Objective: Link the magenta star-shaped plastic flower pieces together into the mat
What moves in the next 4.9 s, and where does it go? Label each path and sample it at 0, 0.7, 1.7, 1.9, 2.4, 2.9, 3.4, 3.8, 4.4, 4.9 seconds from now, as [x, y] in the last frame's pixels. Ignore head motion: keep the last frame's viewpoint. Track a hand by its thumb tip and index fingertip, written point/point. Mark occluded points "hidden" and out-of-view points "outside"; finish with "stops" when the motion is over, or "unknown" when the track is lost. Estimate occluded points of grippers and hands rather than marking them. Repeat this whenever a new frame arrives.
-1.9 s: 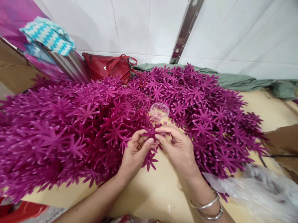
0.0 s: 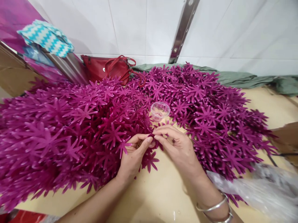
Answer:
left hand: [151, 137]/[151, 138] [150, 136]/[149, 139] [145, 133]/[144, 133] [144, 132]/[144, 132] [143, 132]/[144, 131] [153, 136]/[149, 132] [139, 129]/[138, 133] [142, 130]/[141, 133] [147, 133]/[146, 134] [140, 129]/[139, 131]
right hand: [156, 134]/[153, 136] [156, 135]/[153, 136] [161, 128]/[162, 132] [161, 128]/[163, 126] [161, 129]/[160, 131] [155, 133]/[155, 138] [177, 120]/[176, 128] [155, 134]/[160, 133] [157, 131]/[156, 136] [176, 118]/[169, 120]

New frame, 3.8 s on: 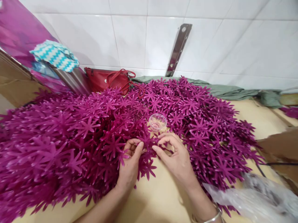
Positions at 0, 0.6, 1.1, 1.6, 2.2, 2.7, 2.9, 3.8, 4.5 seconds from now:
left hand: [142, 142]/[140, 144] [146, 145]/[145, 145] [140, 141]/[139, 142] [141, 141]/[139, 142] [140, 141]/[138, 142] [144, 145]/[143, 145] [146, 145]/[142, 143] [149, 148]/[146, 145] [150, 149]/[147, 146]
right hand: [154, 146]/[158, 146] [156, 143]/[155, 149] [173, 132]/[166, 133] [164, 136]/[163, 141] [163, 138]/[162, 148] [162, 141]/[161, 139] [153, 147]/[155, 141] [155, 145]/[155, 150] [154, 147]/[151, 147]

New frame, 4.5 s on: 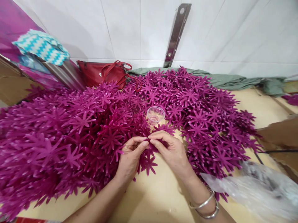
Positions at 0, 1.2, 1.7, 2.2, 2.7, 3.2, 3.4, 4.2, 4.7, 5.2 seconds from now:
magenta star-shaped flower piece: [149, 141] [149, 140] [147, 139] [149, 137] [149, 137] [141, 133] [141, 133] [141, 133] [155, 136] [153, 138]
left hand: [148, 142]/[144, 139] [147, 140]/[145, 139] [145, 139]/[144, 137] [145, 139]/[145, 137] [146, 139]/[145, 137] [136, 133]/[134, 134] [134, 133]/[133, 132] [138, 138]/[132, 128] [153, 141]/[148, 134] [151, 140]/[149, 135]
right hand: [151, 139]/[148, 139] [153, 139]/[150, 140] [148, 141]/[149, 137] [153, 138]/[150, 138] [153, 138]/[153, 140] [166, 128]/[169, 131] [170, 125]/[169, 125] [158, 132]/[159, 136] [169, 133]/[165, 129] [169, 116]/[163, 114]

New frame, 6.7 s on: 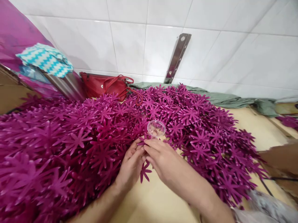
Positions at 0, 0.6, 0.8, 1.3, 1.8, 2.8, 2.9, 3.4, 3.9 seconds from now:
magenta star-shaped flower piece: [143, 142] [145, 142] [146, 145] [150, 145] [151, 149] [152, 150] [152, 151] [154, 151] [149, 148]
left hand: [144, 145]/[142, 138] [146, 144]/[142, 140] [147, 145]/[144, 141] [151, 148]/[148, 143] [150, 149]/[149, 147] [151, 151]/[149, 151] [151, 151]/[148, 151] [152, 152]/[149, 152] [144, 147]/[139, 149]
right hand: [151, 154]/[142, 147] [162, 150]/[157, 153] [157, 143]/[150, 141] [161, 144]/[153, 148] [155, 153]/[154, 152] [155, 150]/[156, 153] [155, 151]/[155, 153] [158, 149]/[157, 152] [171, 141]/[171, 141]

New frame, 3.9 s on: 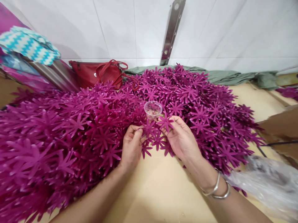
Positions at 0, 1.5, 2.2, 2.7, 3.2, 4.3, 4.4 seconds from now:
magenta star-shaped flower piece: [149, 128] [140, 124] [139, 122] [139, 124] [138, 124] stops
magenta star-shaped flower piece: [166, 123] [161, 127] [156, 127] stops
left hand: [143, 127]/[139, 131] [148, 129]/[137, 121] [141, 125]/[136, 123] [148, 129]/[137, 121] [147, 128]/[138, 121] [139, 125]/[135, 124] [135, 124]/[134, 125]
right hand: [170, 118]/[170, 120] [159, 126]/[166, 136] [156, 130]/[156, 137] [154, 132]/[160, 137] [154, 133]/[162, 139] [159, 131]/[161, 132] [160, 130]/[159, 127]

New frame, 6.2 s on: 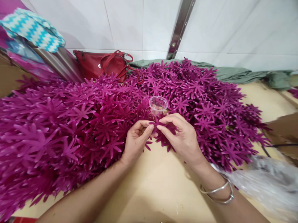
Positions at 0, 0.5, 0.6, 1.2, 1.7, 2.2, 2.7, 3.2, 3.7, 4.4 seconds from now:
left hand: [154, 125]/[152, 126] [153, 125]/[151, 128] [153, 125]/[151, 128] [154, 126]/[153, 123] [156, 128]/[154, 125] [156, 128]/[154, 125] [157, 129]/[155, 126] [156, 129]/[156, 127] [146, 122]/[152, 126] [154, 125]/[153, 125]
right hand: [159, 126]/[159, 123] [157, 127]/[153, 125] [157, 128]/[153, 127] [159, 125]/[155, 124] [159, 126]/[157, 126] [159, 127]/[156, 127] [158, 128]/[155, 128] [159, 129]/[156, 128] [160, 132]/[155, 131] [158, 127]/[155, 127]

